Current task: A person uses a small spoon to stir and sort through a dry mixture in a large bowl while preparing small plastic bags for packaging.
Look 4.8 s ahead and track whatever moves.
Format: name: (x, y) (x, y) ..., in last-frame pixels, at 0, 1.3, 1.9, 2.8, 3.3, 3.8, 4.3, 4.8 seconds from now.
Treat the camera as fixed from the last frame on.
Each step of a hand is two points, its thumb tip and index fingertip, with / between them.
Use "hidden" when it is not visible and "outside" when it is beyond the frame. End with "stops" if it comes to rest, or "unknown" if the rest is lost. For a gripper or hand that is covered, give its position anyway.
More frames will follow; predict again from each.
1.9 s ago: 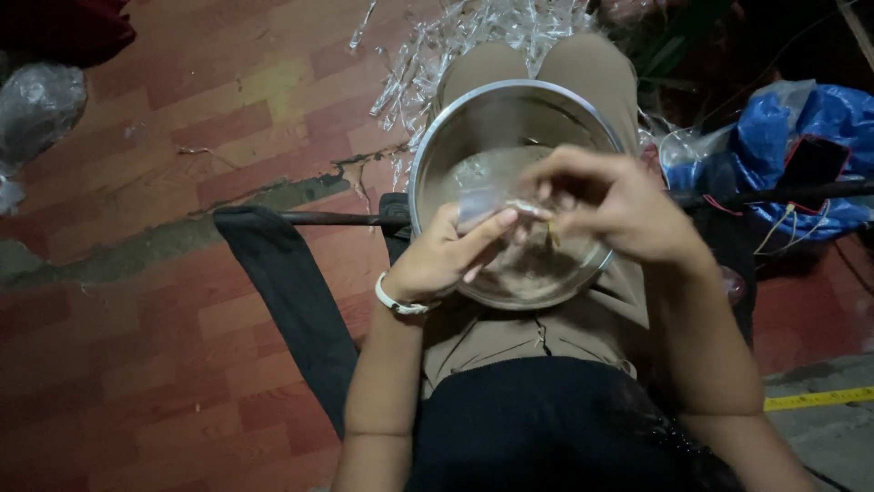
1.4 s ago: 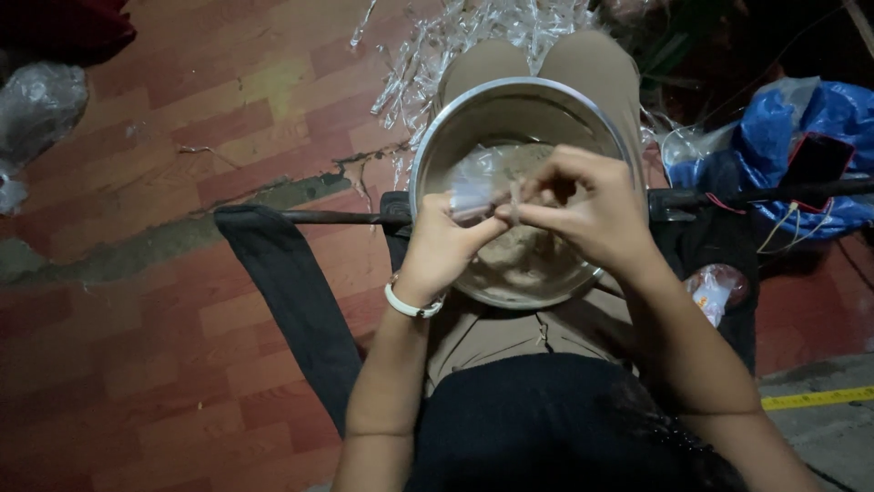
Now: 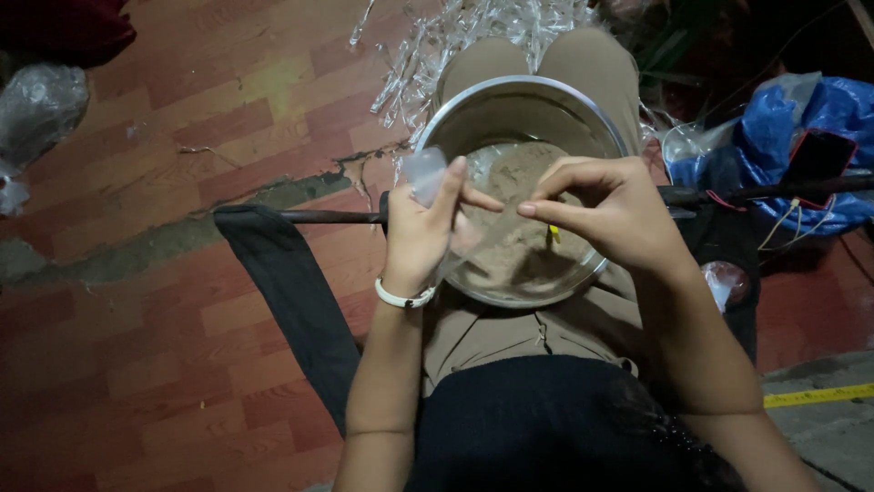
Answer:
small yellow plastic spoon: (553, 232) (569, 134) (555, 215) (553, 234) stops
bunch of small clear plastic bags: (426, 175) (441, 196) (434, 190) (457, 239) (484, 212) (485, 208) (463, 205) (469, 207)
small clear plastic bag: (488, 231) (472, 215) (468, 227) (563, 230) (530, 214) (532, 217) (568, 171) hidden
left hand: (458, 160)/(477, 214) (499, 216)/(491, 213) (496, 199)/(495, 191) (488, 280)/(477, 272) (516, 223)/(529, 244) (507, 221)/(504, 259) (522, 242)/(513, 227) (500, 213)/(528, 229)
right hand: (520, 214)/(529, 215) (585, 99)/(579, 75) (567, 242)/(557, 236) (622, 128)/(600, 153) (549, 239)/(527, 191) (519, 207)/(539, 203) (609, 109)/(610, 117) (583, 104)/(625, 37)

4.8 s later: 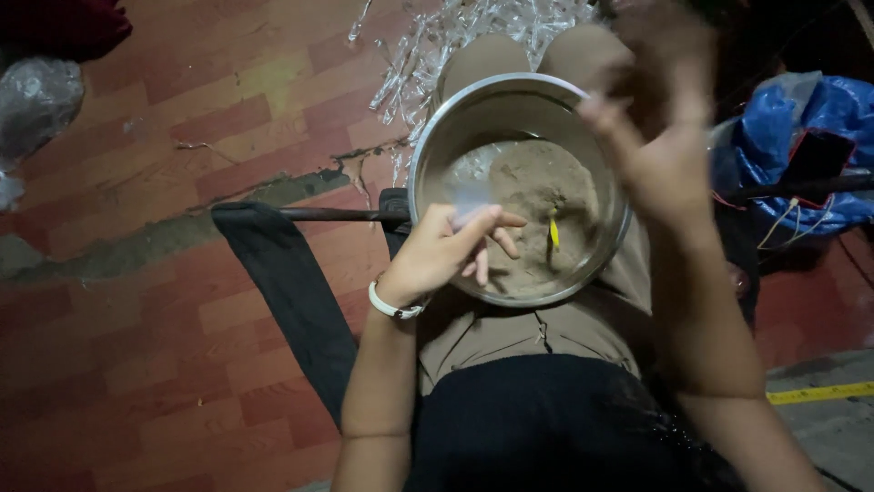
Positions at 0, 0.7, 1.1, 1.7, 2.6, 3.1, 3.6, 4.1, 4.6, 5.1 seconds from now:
small yellow plastic spoon: (554, 231) (554, 231) (554, 209) (557, 153) (544, 221) (546, 225) stops
bunch of small clear plastic bags: (468, 205) (462, 210) (429, 189) (444, 185) (447, 182) (487, 224) (431, 197) (472, 200) (476, 198) (465, 198)
small clear plastic bag: hidden (513, 215) (468, 194) (459, 254) (473, 219) (505, 214) (501, 203) (517, 185) (514, 198) (572, 121)
left hand: (500, 211)/(528, 227) (516, 228)/(509, 219) (476, 199)/(476, 192) (498, 206)/(491, 194) (490, 194)/(493, 189) (539, 259)/(526, 270) (475, 217)/(495, 207) (509, 207)/(536, 211) (514, 224)/(516, 199) (499, 214)/(503, 199)
right hand: (584, 101)/(627, 33) (534, 225)/(539, 208) (559, 216)/(555, 196) (570, 138)/(561, 117) (566, 254)/(545, 239) (519, 215)/(499, 212) (589, 167)/(586, 194) (536, 245)/(523, 199) (518, 200)/(528, 193) (635, 35)/(641, 47)

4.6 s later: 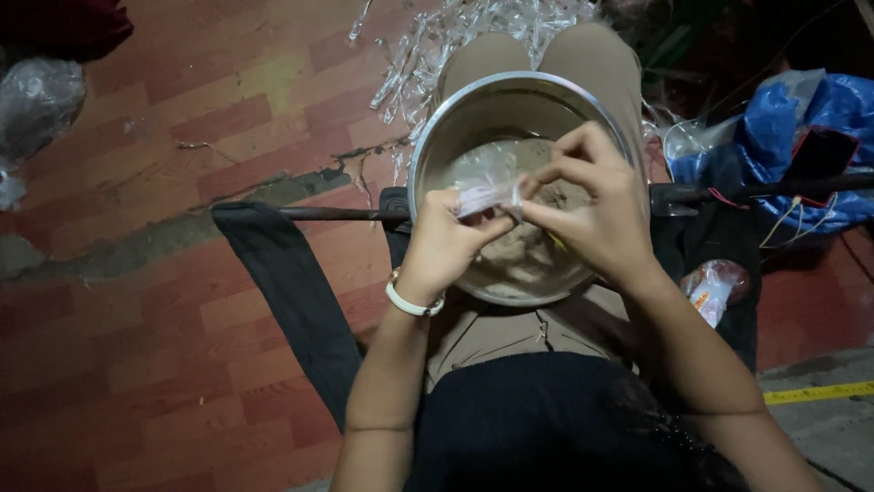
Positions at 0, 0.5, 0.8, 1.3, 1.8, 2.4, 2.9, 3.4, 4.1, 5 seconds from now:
small yellow plastic spoon: (556, 239) (556, 239) (556, 239) (556, 239) (544, 216) (499, 203) (542, 148) (544, 224) (546, 235) (546, 235)
bunch of small clear plastic bags: (477, 197) (465, 196) (458, 187) (439, 185) (416, 192) (424, 193) (430, 186) (435, 182) (494, 252) (485, 197)
small clear plastic bag: (515, 197) (573, 119) hidden hidden hidden hidden hidden hidden hidden hidden
small clear plastic bag: hidden hidden hidden (500, 206) (461, 192) (461, 217) (449, 240) (462, 220) (543, 207) (533, 207)
left hand: (515, 223)/(517, 197) (500, 213)/(504, 198) (499, 198)/(511, 203) (492, 203)/(486, 200) (460, 201)/(460, 191) (483, 205)/(476, 194) (484, 201)/(477, 198) (485, 185)/(493, 187) (515, 294)/(486, 298) (519, 203)/(524, 256)
right hand: (519, 199)/(529, 191) (637, 32)/(643, 44) (531, 114)/(550, 76) (521, 205)/(527, 198) (553, 239)/(536, 230) (511, 171)/(499, 174) (567, 104)/(545, 96) (569, 231)/(553, 218) (591, 136)/(575, 149) (534, 218)/(549, 202)

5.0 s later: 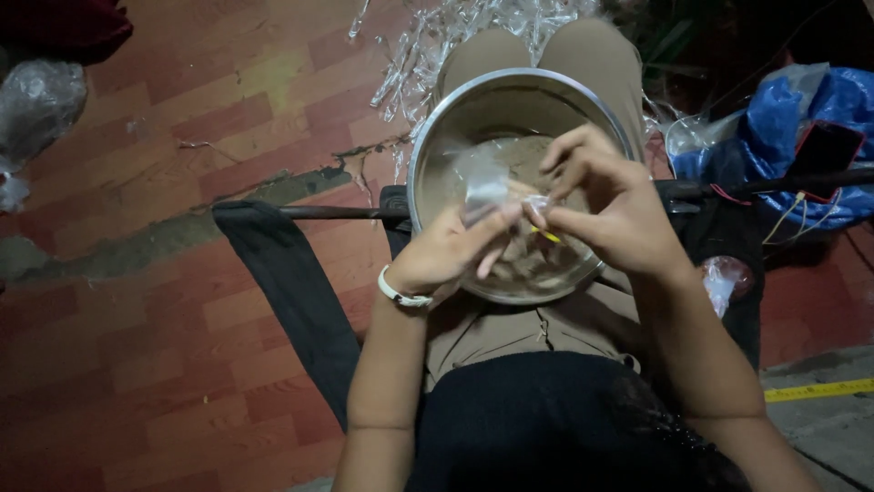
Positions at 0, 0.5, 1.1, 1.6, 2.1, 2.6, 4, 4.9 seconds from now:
small yellow plastic spoon: (546, 234) (546, 234) (546, 234) (546, 234) (546, 237) (486, 207) (549, 232) (549, 232)
bunch of small clear plastic bags: (483, 195) (470, 187) (451, 187) (408, 177) (397, 196) (410, 192) (416, 187) (442, 198)
small clear plastic bag: (533, 205) (515, 184) hidden hidden hidden hidden hidden hidden
small clear plastic bag: hidden hidden hidden (457, 238) (414, 260) (416, 262) (429, 260) (539, 219)
left hand: (518, 201)/(523, 254) (521, 215)/(515, 186) (478, 191)/(510, 201) (476, 173)/(478, 169) (456, 214)/(447, 201) (468, 214)/(462, 202) (490, 208)/(486, 202) (493, 217)/(509, 195)
right hand: (533, 216)/(548, 199) (530, 180)/(538, 181) (603, 75)/outside (518, 197)/(520, 192) (546, 268)/(532, 261) (482, 197)/(475, 191) (533, 270)/(516, 187) (581, 182)/(560, 201)

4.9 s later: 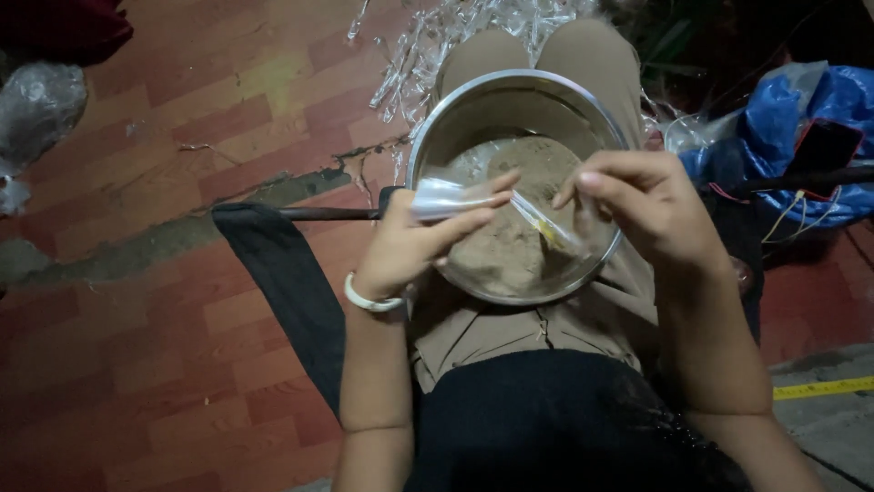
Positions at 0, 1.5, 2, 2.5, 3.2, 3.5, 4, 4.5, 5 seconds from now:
small yellow plastic spoon: (549, 231) (549, 231) (549, 231) (549, 231) (505, 213) (490, 208) (563, 137) (519, 167) (544, 238)
bunch of small clear plastic bags: (441, 198) (444, 197) (459, 192) (399, 180) (396, 205) (410, 203) (427, 193) (438, 192) (409, 185)
small clear plastic bag: (538, 219) (563, 151) hidden hidden hidden hidden hidden hidden hidden
small clear plastic bag: hidden hidden hidden (481, 219) (421, 245) (442, 228) (451, 237) (464, 226) (433, 251)
left hand: (492, 216)/(508, 194) (499, 223)/(492, 180) (492, 199)/(521, 209) (459, 161)/(472, 169) (448, 211)/(452, 200) (468, 221)/(461, 203) (484, 209)/(479, 201) (493, 205)/(491, 188) (485, 208)/(480, 194)
right hand: (580, 181)/(560, 200) (620, 95)/(626, 103) (577, 99)/(597, 60) (515, 195)/(515, 193) (525, 183)/(524, 164) (490, 204)/(485, 193) (576, 106)/(568, 91) (540, 153)/(529, 146) (541, 259)/(530, 211)

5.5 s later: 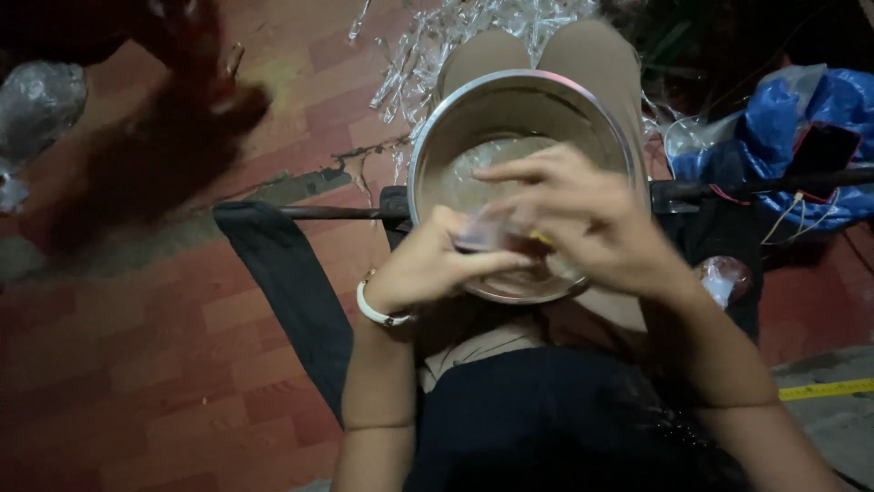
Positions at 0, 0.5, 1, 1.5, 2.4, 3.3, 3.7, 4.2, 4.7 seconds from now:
small yellow plastic spoon: (539, 236) (539, 236) (539, 236) (539, 236) (539, 236) (539, 236) (547, 198) (555, 159) (528, 162)
bunch of small clear plastic bags: (479, 234) (468, 202) (490, 213) (483, 206) (470, 193) (451, 206) (410, 201) (419, 195) (437, 191)
small clear plastic bag: (513, 235) (551, 225) (529, 223) (518, 211) hidden hidden hidden hidden hidden
small clear plastic bag: hidden hidden hidden hidden hidden (497, 206) (456, 201) (462, 204) (474, 201)
left hand: (525, 267)/(512, 272) (518, 230)/(531, 209) (534, 244)/(542, 242) (524, 237)/(517, 217) (498, 207)/(518, 209) (509, 215)/(498, 201) (475, 209)/(467, 194) (485, 214)/(480, 198) (497, 203)/(487, 185)
right hand: (520, 210)/(488, 218) (583, 191)/(557, 201) (532, 251)/(535, 224) (515, 211)/(540, 211) (511, 195)/(512, 154) (518, 207)/(522, 200) (550, 212)/(545, 199) (561, 146)/(550, 138) (548, 138)/(532, 132)

